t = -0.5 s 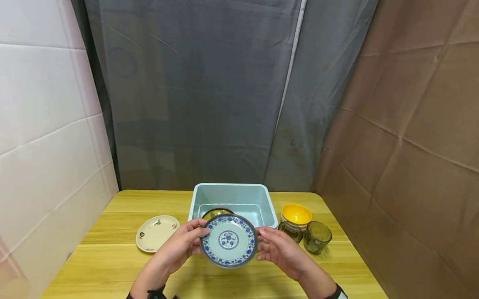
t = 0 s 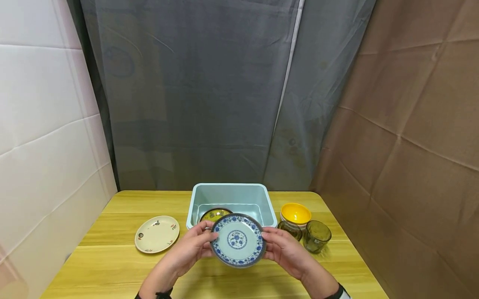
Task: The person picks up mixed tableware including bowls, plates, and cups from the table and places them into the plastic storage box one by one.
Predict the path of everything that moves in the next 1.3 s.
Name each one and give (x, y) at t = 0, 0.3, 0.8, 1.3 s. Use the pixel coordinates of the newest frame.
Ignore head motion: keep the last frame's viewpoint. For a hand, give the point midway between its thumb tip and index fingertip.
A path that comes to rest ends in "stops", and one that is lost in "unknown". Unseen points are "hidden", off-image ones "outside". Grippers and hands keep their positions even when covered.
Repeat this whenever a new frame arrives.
blue and white patterned plate: (238, 240) (239, 241) (244, 236) (250, 224)
left hand: (224, 232) (225, 231) (212, 226) (181, 227)
right hand: (264, 234) (265, 235) (270, 232) (274, 220)

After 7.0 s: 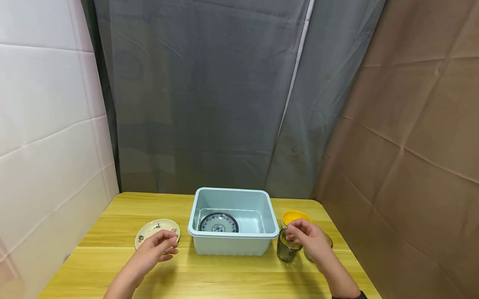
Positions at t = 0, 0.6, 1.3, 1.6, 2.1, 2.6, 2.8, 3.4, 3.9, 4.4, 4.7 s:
cream floral plate: (157, 232) (157, 232) (157, 232) (157, 232) (157, 232) (159, 238) (159, 237) (154, 240) (152, 255) (168, 268) (190, 272)
left hand: (182, 239) (184, 245) (148, 228) (142, 228) (142, 241) (143, 241) (144, 238) (141, 232) (143, 244) (160, 252) (181, 257)
right hand: (293, 227) (286, 249) (284, 255) (283, 257) (283, 259) (284, 260) (285, 259) (287, 258) (290, 254) (284, 254) (276, 257)

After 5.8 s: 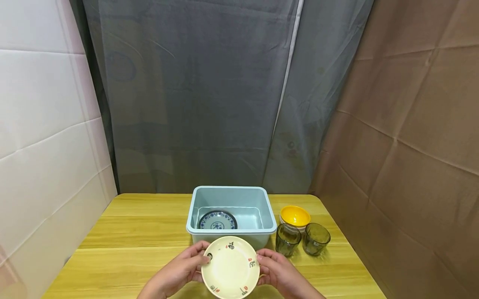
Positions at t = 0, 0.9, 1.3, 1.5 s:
cream floral plate: (231, 267) (237, 262) (246, 239) hidden
left hand: (218, 257) (219, 250) (195, 244) unknown
right hand: (258, 258) (261, 254) (270, 233) unknown

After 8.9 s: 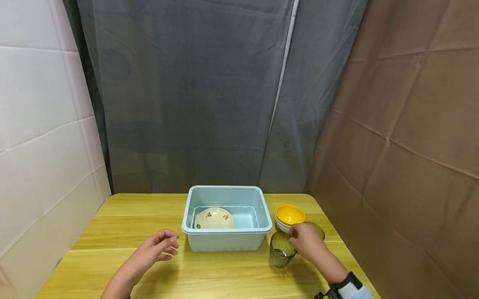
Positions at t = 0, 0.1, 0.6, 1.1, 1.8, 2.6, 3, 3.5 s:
smoky gray glass cup: (282, 250) (279, 254) (259, 261) (239, 263) (227, 264) (221, 268) (217, 270) hidden
left hand: (182, 238) (183, 238) (194, 242) (210, 248) (223, 258) (219, 257) (215, 257) unknown
right hand: (295, 239) (292, 242) (273, 249) (253, 251) (242, 255) (238, 256) (248, 262) unknown

